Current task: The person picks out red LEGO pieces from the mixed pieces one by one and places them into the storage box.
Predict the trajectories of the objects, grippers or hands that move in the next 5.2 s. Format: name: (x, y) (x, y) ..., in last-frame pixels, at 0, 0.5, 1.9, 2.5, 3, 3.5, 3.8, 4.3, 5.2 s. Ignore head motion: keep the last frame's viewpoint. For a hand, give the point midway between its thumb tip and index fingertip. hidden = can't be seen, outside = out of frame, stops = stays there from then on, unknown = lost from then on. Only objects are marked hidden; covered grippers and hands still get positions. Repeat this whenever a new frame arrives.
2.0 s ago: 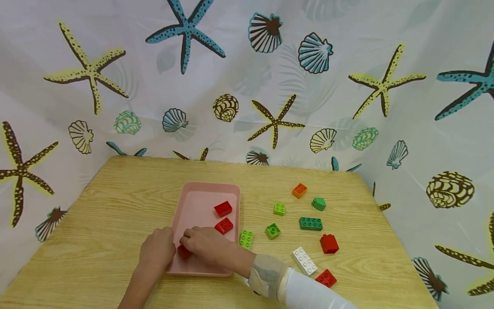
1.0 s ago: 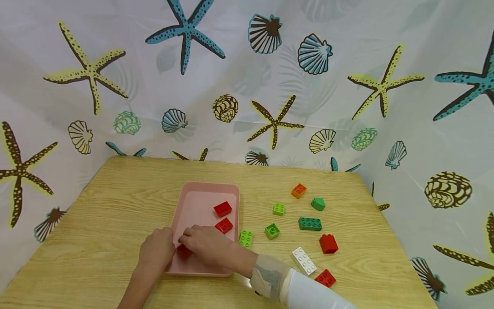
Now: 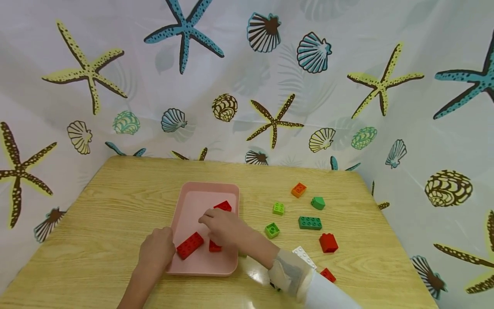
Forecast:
right hand: (208, 224) (218, 220) (247, 213) (268, 212) (282, 213) (297, 215) (304, 217) (310, 221) (321, 235)

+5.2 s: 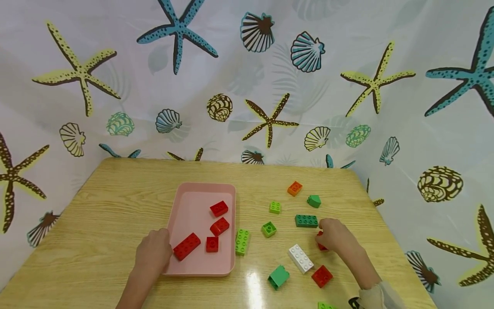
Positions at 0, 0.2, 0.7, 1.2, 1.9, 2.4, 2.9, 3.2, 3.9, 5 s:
tall red LEGO brick: (323, 242) (323, 242) (321, 240) (321, 236) (313, 224) (305, 219) (292, 213) (284, 212) (265, 206) (248, 200)
right hand: (317, 233) (317, 234) (318, 236) (318, 233) (309, 223) (301, 216) (291, 210) (282, 208) (265, 202) (249, 196)

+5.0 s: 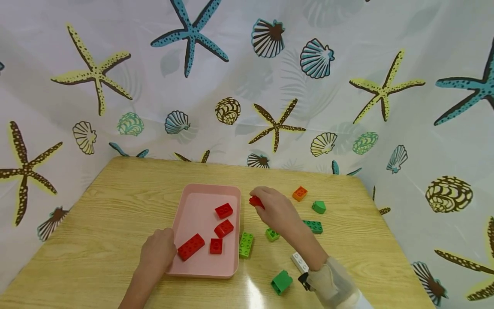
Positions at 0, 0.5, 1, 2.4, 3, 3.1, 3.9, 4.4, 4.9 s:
tall red LEGO brick: (256, 202) (248, 201) (236, 201) (217, 210) (207, 214) (207, 215) (203, 221) (200, 224) (200, 226)
right hand: (254, 199) (246, 198) (235, 199) (217, 207) (208, 211) (208, 212) (204, 219) (201, 222) (199, 225)

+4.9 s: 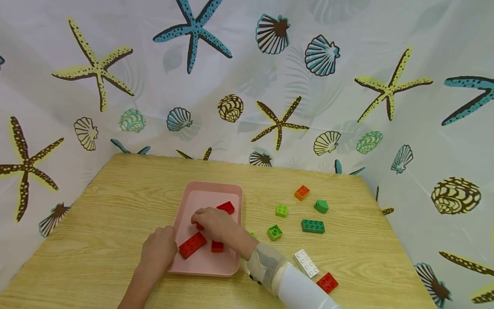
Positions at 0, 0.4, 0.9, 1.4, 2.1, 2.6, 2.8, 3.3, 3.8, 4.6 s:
right hand: (201, 223) (201, 224) (202, 224) (215, 219) (230, 220) (237, 221) (241, 222) (253, 222) (265, 227) (288, 236)

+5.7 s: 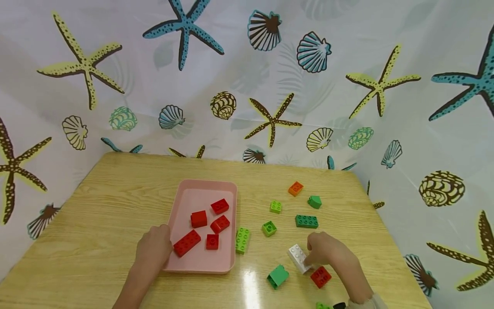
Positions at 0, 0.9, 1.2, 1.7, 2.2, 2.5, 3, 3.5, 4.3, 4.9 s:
square red LEGO brick: (320, 276) (321, 279) (321, 277) (320, 271) (305, 260) (291, 255) (268, 246) (244, 237) (219, 249) hidden
right hand: (306, 254) (312, 266) (314, 263) (313, 257) (303, 247) (288, 240) (272, 232) (250, 232) (224, 240) (216, 245)

